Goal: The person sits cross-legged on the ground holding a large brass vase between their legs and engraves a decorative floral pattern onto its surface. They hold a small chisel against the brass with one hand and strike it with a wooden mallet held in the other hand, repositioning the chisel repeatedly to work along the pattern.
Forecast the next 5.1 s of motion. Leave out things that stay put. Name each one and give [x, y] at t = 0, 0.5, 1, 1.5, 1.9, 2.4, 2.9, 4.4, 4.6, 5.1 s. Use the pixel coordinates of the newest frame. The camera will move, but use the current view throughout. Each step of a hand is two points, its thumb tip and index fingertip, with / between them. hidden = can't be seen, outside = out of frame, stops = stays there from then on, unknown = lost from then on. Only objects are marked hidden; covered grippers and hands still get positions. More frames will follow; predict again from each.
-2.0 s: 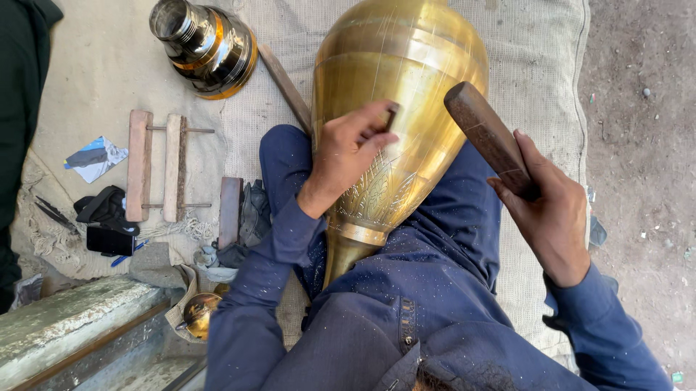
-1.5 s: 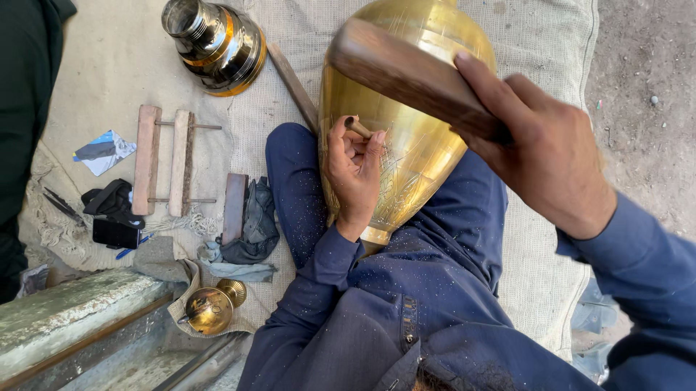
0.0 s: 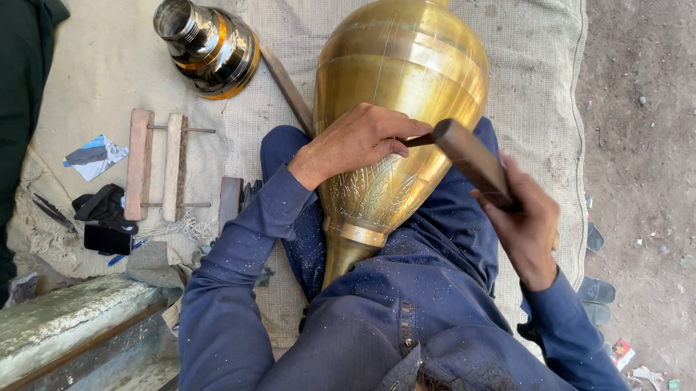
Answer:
small metal chisel: [415, 141] [381, 109] [355, 120] [366, 116] [387, 108] [406, 119] [408, 117] [302, 108] stops
dark wooden mallet stick: [492, 179] [510, 150] [436, 68] [506, 95] [521, 113] [529, 138] [511, 150] [501, 201] [501, 201] hidden
left hand: [411, 153]/[434, 127] [388, 125]/[379, 89] [371, 121]/[348, 105] [380, 122]/[360, 95] [394, 125]/[387, 86] [403, 134]/[419, 96] [403, 135]/[418, 100] [309, 94]/[314, 98] [310, 94]/[317, 95] [313, 93]/[320, 88]
right hand: [473, 201]/[502, 157] [493, 174]/[509, 120] [441, 111]/[427, 40] [455, 103]/[431, 54] [495, 144]/[484, 76] [498, 163]/[548, 105] [496, 177]/[511, 122] [448, 156]/[458, 130] [471, 145]/[480, 122] [516, 53]/[459, 38]

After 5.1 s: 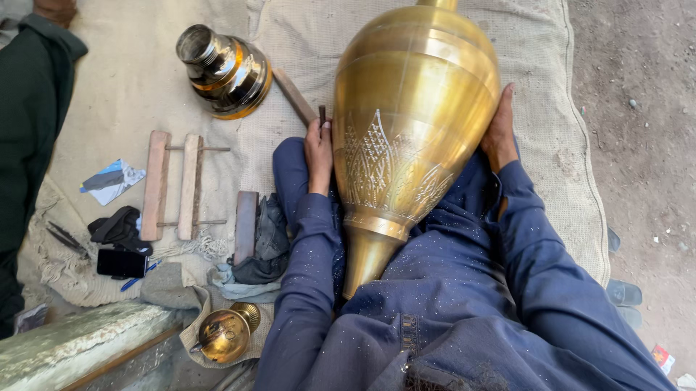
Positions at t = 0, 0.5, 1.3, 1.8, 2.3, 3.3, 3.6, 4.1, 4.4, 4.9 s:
small metal chisel: [322, 117] [318, 122] [312, 128] [312, 133] [313, 156] [401, 88] [406, 89] [404, 92] [403, 92] [402, 98]
dark wooden mallet stick: hidden hidden hidden hidden [516, 217] [581, 110] [540, 65] [533, 53] [517, 29] [531, 63]
left hand: [328, 101]/[334, 97] [318, 113]/[334, 117] [320, 113]/[320, 112] [315, 122]/[315, 116] [316, 157]/[310, 145] [413, 103]/[403, 62] [414, 103]/[406, 61] [414, 105]/[401, 66] stops
right hand: [521, 45]/[463, 41] [558, 52]/[472, 42] [508, 127]/[486, 117] [516, 140]/[495, 132] [503, 216]/[514, 213] [546, 140]/[572, 113] [534, 100]/[541, 41] [501, 80]/[499, 16] [498, 76]/[497, 10] [497, 82]/[493, 25]

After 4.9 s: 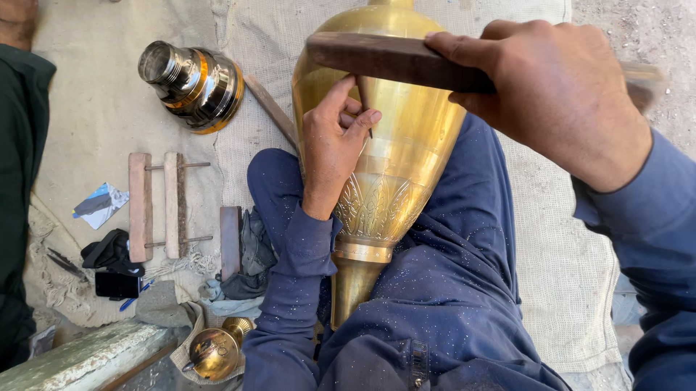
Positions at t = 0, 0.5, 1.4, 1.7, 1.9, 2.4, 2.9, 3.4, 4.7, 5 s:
small metal chisel: [365, 103] [366, 103] [366, 111] [365, 112] [365, 113] [365, 118] [368, 122] [368, 124] [368, 133] [370, 135]
dark wooden mallet stick: [478, 67] [482, 61] [465, 66] [443, 62] [435, 54] [474, 95] [486, 94] [486, 96] [479, 115] [487, 114]
left hand: [379, 113]/[360, 71] [380, 116]/[361, 76] [381, 124]/[360, 85] [380, 125]/[360, 89] [380, 126]/[360, 91] [381, 130]/[360, 95] [381, 133]/[362, 99] [382, 134]/[360, 100] [382, 142]/[361, 111] [383, 145]/[362, 112]
right hand: [455, 85]/[439, 23] [445, 85]/[431, 22] [437, 95]/[425, 27] [442, 106]/[425, 49] [441, 94]/[423, 34] [439, 106]/[422, 50] [445, 111]/[426, 57] [446, 116]/[431, 62] [448, 131]/[428, 71] [447, 131]/[428, 78]

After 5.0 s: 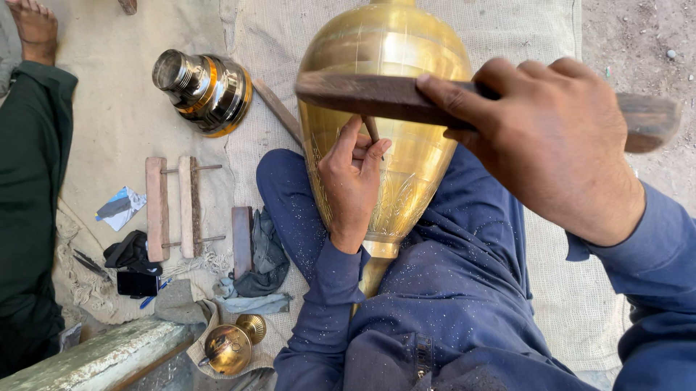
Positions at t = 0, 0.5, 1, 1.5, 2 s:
small metal chisel: [373, 131] [374, 135] [374, 136] [375, 144] [397, 102]
dark wooden mallet stick: [484, 105] [467, 106] [464, 105] [498, 133] [483, 161]
left hand: [386, 141]/[364, 110] [387, 145]/[366, 114] [388, 147]/[368, 116] [387, 149]/[371, 124] [406, 115]/[399, 77]
right hand: [445, 124]/[423, 72] [439, 135]/[423, 75] [446, 134]/[431, 75] [486, 169]/[472, 100] [460, 197]/[484, 164]

